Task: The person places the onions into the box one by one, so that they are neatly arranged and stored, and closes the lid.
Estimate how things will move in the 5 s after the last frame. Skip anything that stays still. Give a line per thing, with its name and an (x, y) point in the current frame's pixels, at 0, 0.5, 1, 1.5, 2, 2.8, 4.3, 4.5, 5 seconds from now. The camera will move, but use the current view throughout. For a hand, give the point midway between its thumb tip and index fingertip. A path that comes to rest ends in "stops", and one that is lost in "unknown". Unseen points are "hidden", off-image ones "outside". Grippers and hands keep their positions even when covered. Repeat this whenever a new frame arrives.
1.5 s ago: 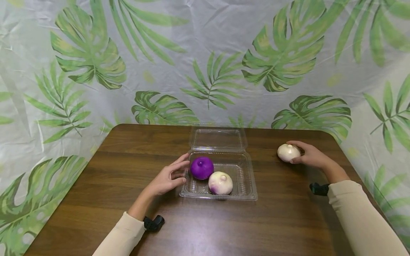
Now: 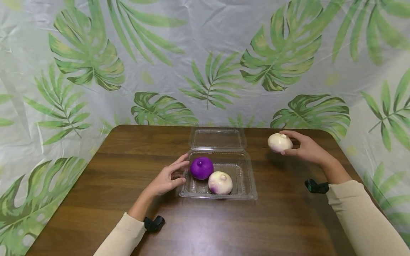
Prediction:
white onion: (280, 143) (275, 147) (274, 152) (267, 152) (257, 150) (241, 152) (237, 157) (237, 158) (235, 162)
right hand: (282, 142) (277, 147) (276, 152) (270, 153) (259, 151) (244, 153) (240, 157) (240, 158) (238, 161)

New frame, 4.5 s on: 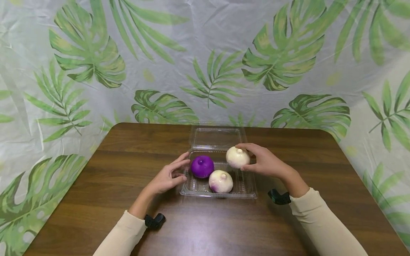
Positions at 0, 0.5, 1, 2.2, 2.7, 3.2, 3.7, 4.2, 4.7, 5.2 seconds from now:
white onion: (238, 157) (236, 161) (234, 164) (233, 167) stops
right hand: (241, 157) (239, 160) (237, 163) (235, 167) (236, 166) (247, 159) (252, 149) (252, 135) (249, 137) (248, 136)

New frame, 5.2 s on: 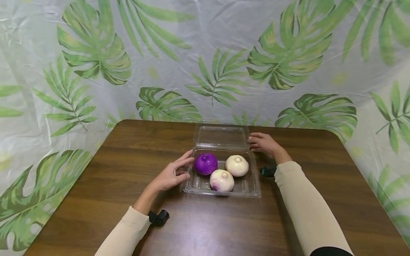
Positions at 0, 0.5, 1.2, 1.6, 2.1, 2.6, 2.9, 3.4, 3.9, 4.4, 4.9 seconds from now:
clear plastic clamshell box: (222, 161) (223, 162) (223, 157) (223, 157) (223, 156) stops
right hand: (252, 135) (252, 136) (253, 128) (252, 127) (253, 123) (254, 118) stops

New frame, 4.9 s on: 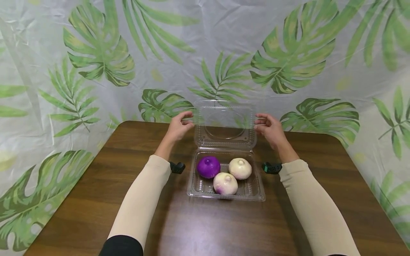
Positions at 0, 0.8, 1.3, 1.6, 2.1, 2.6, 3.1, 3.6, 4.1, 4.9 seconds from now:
clear plastic clamshell box: (226, 155) (227, 154) (228, 153) (228, 152) (229, 151) (229, 151) (229, 148) (230, 148) (230, 150) (230, 153)
left hand: (196, 119) (199, 115) (201, 115) (200, 116) (201, 117) (200, 108) (199, 107) (200, 111) (202, 116) (201, 127)
right hand: (257, 121) (259, 120) (261, 120) (263, 119) (265, 117) (265, 115) (266, 112) (266, 113) (267, 116) (267, 126)

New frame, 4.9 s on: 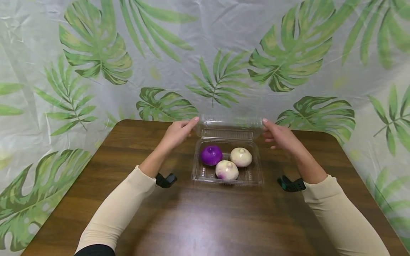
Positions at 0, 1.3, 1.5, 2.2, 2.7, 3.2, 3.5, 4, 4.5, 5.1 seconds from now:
clear plastic clamshell box: (228, 151) (229, 157) stops
left hand: (200, 125) (199, 150) (199, 155) (201, 168) (198, 165) (201, 178) stops
right hand: (265, 124) (264, 155) (263, 161) (262, 171) (262, 171) (261, 179) (260, 181) stops

